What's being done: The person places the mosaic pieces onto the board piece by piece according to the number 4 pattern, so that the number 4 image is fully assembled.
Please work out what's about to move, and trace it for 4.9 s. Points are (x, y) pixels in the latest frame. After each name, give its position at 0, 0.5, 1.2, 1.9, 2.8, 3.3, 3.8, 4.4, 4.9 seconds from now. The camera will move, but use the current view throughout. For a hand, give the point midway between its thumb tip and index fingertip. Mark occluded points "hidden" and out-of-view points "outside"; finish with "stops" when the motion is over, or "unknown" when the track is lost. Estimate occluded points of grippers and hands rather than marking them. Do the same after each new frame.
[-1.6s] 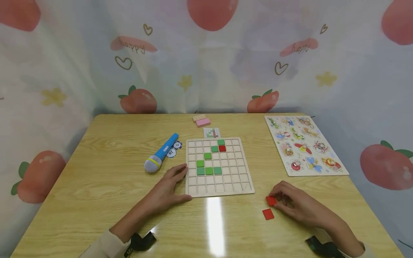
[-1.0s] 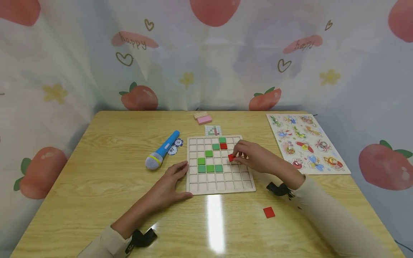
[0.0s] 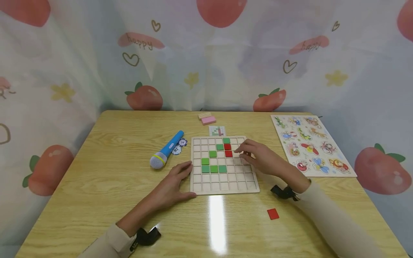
red square mosaic tile: (273, 214) (273, 214) (271, 210) (270, 198) (229, 160) stops
right hand: (240, 159) (274, 195) (275, 211) (272, 200) (232, 165) (249, 161) (299, 181) (298, 187) (305, 196)

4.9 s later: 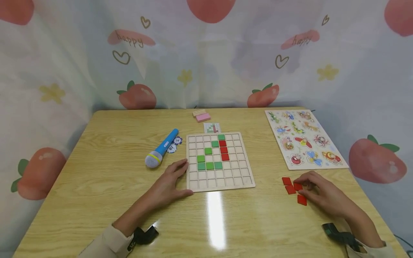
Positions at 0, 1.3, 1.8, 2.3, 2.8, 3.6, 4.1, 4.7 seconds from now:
red square mosaic tile: (297, 186) (225, 164) stops
red square mosaic tile: (290, 190) (290, 190) (290, 190) (290, 190) (290, 189) (289, 187) (273, 187) (227, 174)
right hand: (300, 189) (228, 169) (256, 164) (296, 187) (295, 192) (292, 190) (278, 189) (231, 179)

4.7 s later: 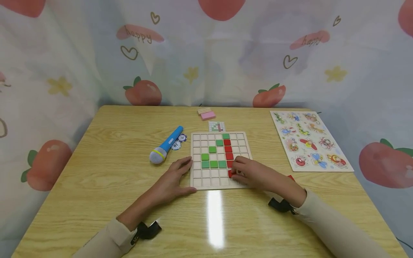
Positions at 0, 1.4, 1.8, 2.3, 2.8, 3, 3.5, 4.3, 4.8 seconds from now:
red square mosaic tile: hidden (299, 204) (298, 203) (267, 185) (235, 179) stops
red square mosaic tile: (291, 178) (291, 178) (291, 178) (291, 178) (291, 178) (291, 178) (290, 178) (289, 178) (273, 171)
right hand: (235, 179) (303, 207) (298, 206) (268, 190) (237, 186) (234, 186) (257, 178) (292, 181) (275, 174)

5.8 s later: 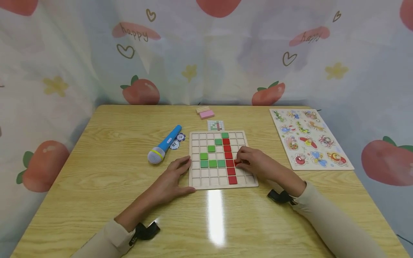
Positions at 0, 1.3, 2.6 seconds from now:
left hand: (194, 175) (216, 158) (214, 158)
right hand: (238, 167) (234, 156) (236, 159)

